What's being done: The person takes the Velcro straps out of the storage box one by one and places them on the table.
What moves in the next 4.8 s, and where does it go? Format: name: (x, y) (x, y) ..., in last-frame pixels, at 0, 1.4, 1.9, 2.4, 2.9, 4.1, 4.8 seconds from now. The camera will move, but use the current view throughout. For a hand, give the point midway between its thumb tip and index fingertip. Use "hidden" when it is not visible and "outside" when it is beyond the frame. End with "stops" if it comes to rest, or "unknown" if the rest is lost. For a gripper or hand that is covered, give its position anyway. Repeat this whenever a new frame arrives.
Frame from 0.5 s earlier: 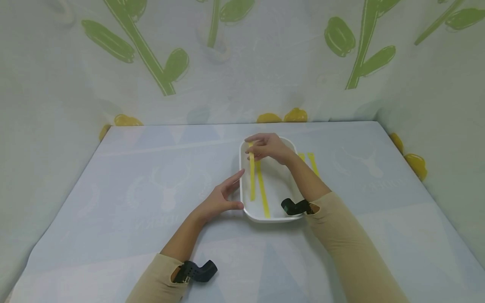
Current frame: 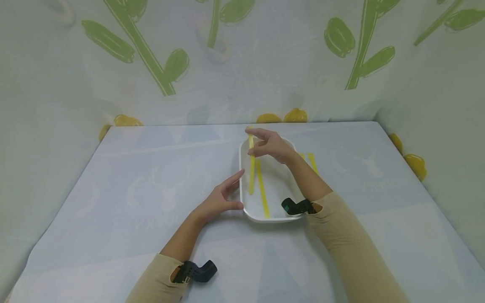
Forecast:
yellow Velcro strap: (252, 165) (255, 155) (270, 157) (295, 158) (316, 167) (332, 180) (330, 183)
right hand: (245, 142) (248, 133) (260, 140) (286, 139) (307, 146) (325, 164) (323, 169)

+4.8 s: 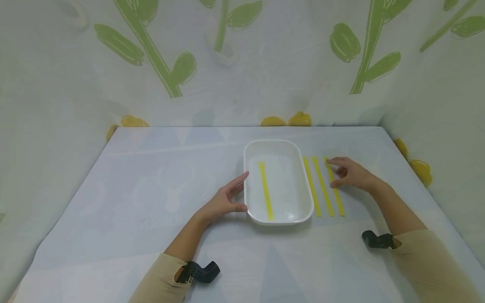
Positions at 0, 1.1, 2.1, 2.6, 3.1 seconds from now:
right hand: (327, 172) (327, 166) (304, 156) (289, 152) (272, 159)

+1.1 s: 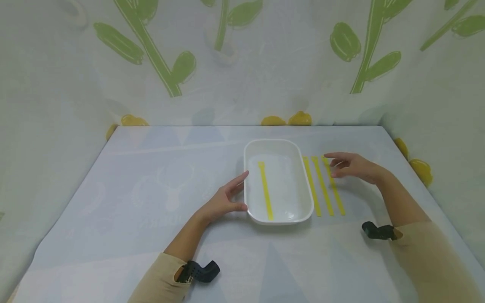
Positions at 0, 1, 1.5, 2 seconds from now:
right hand: (328, 166) (304, 156) (289, 151) (272, 158)

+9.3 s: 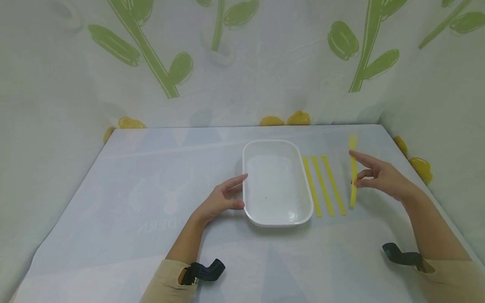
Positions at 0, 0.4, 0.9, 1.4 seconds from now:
yellow Velcro strap: (354, 172) (350, 183) (346, 183) (344, 186)
right hand: (351, 168) (347, 178) (344, 177) (343, 183)

